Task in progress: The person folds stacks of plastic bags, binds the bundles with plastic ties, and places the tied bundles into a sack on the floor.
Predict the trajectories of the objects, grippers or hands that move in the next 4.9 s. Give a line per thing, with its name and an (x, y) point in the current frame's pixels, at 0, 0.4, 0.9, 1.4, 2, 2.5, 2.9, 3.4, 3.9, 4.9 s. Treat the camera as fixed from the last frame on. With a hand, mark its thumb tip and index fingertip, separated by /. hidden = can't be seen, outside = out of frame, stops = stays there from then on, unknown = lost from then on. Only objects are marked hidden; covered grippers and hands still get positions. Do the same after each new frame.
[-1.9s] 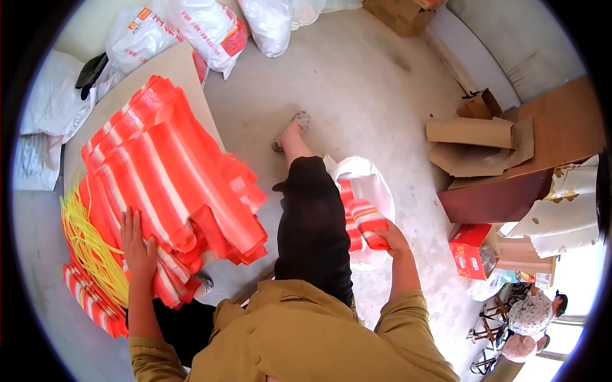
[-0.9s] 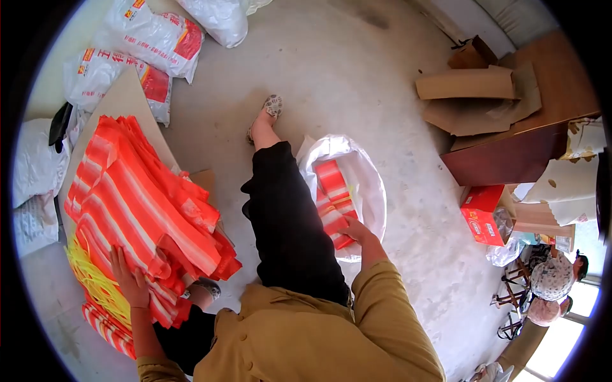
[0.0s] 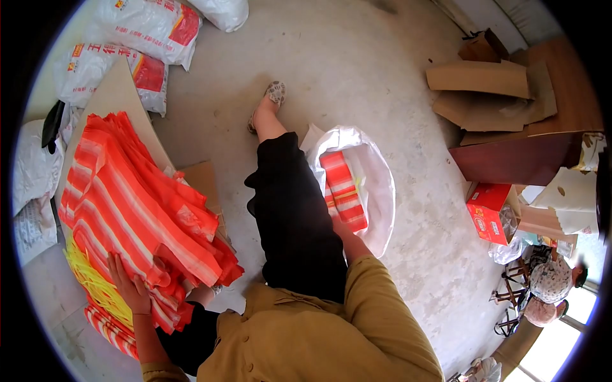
right hand: (324, 221)/(324, 219) (318, 221)/(316, 220) (317, 217)/(315, 217) (321, 218)/(318, 218) (339, 210)/(336, 208) (311, 151)/(311, 141) (138, 251)/(120, 239) (131, 243)/(113, 234) (162, 275)/(154, 276) (127, 248)/(124, 250)

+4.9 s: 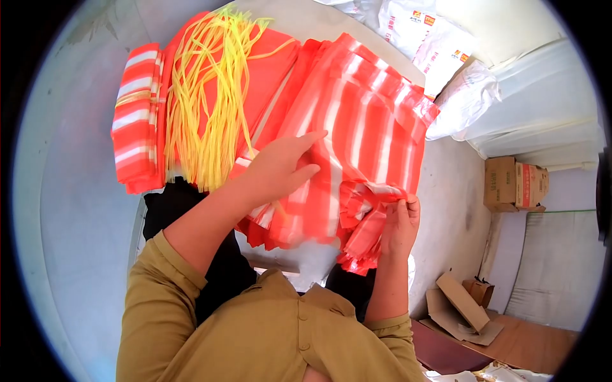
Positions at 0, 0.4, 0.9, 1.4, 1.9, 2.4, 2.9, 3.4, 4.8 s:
left hand: (312, 169)/(322, 135) (315, 145)/(327, 135) (327, 190)/(332, 154) (311, 198)/(320, 170) (360, 181)/(361, 157) (359, 213)/(368, 200) (354, 213)/(359, 206) (354, 194)/(350, 190) (345, 207)/(352, 197)
right hand: (401, 199)/(400, 196) (404, 198)/(402, 193) (401, 199)/(400, 196) (368, 223)/(369, 219) (364, 225)/(368, 222) (373, 219)/(377, 212) (371, 185)/(370, 177) (413, 201)/(416, 189) (414, 242)/(422, 220)

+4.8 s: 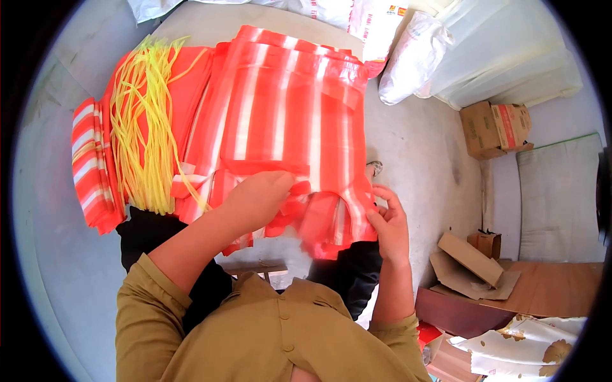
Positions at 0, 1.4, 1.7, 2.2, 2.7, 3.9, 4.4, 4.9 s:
stack of red-and-white striped plastic bags: (295, 129) (292, 120) (292, 120) (289, 119) (290, 117) (274, 144) (275, 138) (284, 137)
left hand: (279, 194)/(286, 182) (282, 206)/(291, 197) (288, 191)/(294, 184) (287, 175)/(282, 171) (282, 188)/(290, 169) (235, 184)/(228, 171) (225, 161)/(223, 153) (224, 159)/(215, 157)
right hand: (369, 213)/(373, 187) (303, 167)/(304, 157) (301, 172)/(301, 163) (310, 193)/(304, 183) (313, 187)/(301, 175) (315, 175)/(321, 181) (310, 153)/(314, 156) (341, 198)/(336, 180)

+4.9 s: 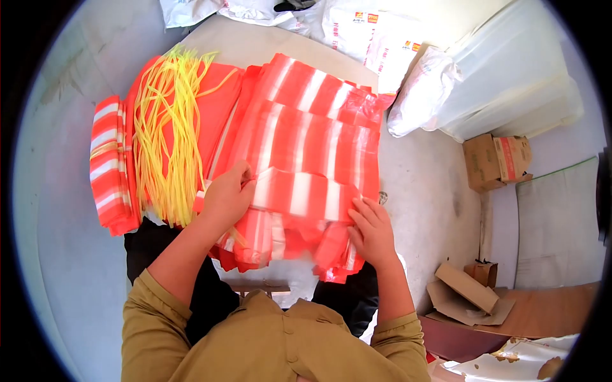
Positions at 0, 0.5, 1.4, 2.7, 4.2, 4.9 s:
stack of red-and-white striped plastic bags: (311, 167) (309, 166) (315, 170) (311, 182) (287, 175) (286, 178)
left hand: (252, 182)/(244, 178) (249, 208)/(259, 183) (255, 165)/(254, 145) (255, 176)/(257, 164) (268, 215)/(261, 198) (272, 219)/(263, 195)
right hand: (355, 227)/(353, 210) (364, 219)/(356, 202) (370, 177)/(373, 173) (375, 202)/(367, 193) (298, 191)/(300, 160) (294, 170)/(323, 144)

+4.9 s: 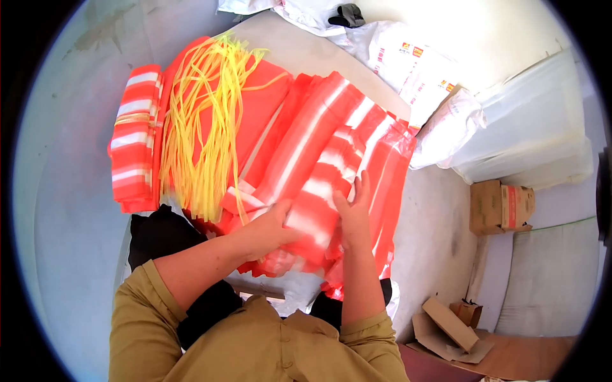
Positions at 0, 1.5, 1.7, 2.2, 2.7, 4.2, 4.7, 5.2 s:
stack of red-and-white striped plastic bags: (323, 196) (316, 190) (314, 183) (322, 193) (326, 199) (332, 205) stops
yellow plastic tie strip: (236, 186) (248, 165) (242, 157) (369, 184) (362, 203) (339, 196) (339, 196) (339, 202)
left hand: (305, 234)/(295, 206) (301, 196)/(301, 189) (290, 187)/(291, 178) (295, 191)/(308, 175) (307, 190)/(306, 181) (331, 198)/(336, 194) (336, 206)/(341, 200) (333, 204)/(338, 199)
right hand: (334, 190)/(361, 170) (314, 206)/(347, 163) (311, 197)/(341, 157) (343, 196)/(354, 167) (364, 206)/(365, 193) (373, 212)/(378, 207) (337, 208)/(340, 195) (348, 215)/(347, 203)

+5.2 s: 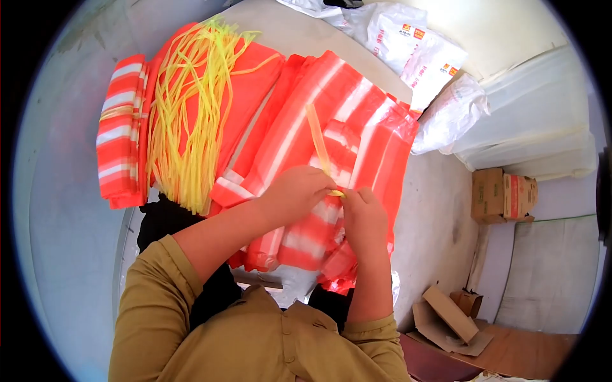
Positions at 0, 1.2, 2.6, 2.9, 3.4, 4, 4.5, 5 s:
stack of red-and-white striped plastic bags: (323, 196) (321, 190) (320, 194) (320, 195) (318, 196) (308, 193) (341, 200) (353, 262)
yellow plastic tie strip: (334, 191) (327, 172) (331, 187) (330, 192) (326, 191) (313, 186) (343, 204) (356, 263)
left hand: (326, 193)/(332, 187) (329, 196)/(336, 185) (321, 193)/(317, 187) (321, 191)/(317, 188) (308, 178)/(309, 173) (306, 185)/(296, 169) (313, 191)/(324, 168) (312, 221)/(330, 184)
right hand: (344, 205)/(342, 192) (325, 194)/(325, 185) (332, 194)/(333, 185) (329, 193)/(336, 180) (333, 202)/(342, 191) (334, 222)/(344, 187) (320, 242)/(354, 212) (351, 300)/(361, 270)

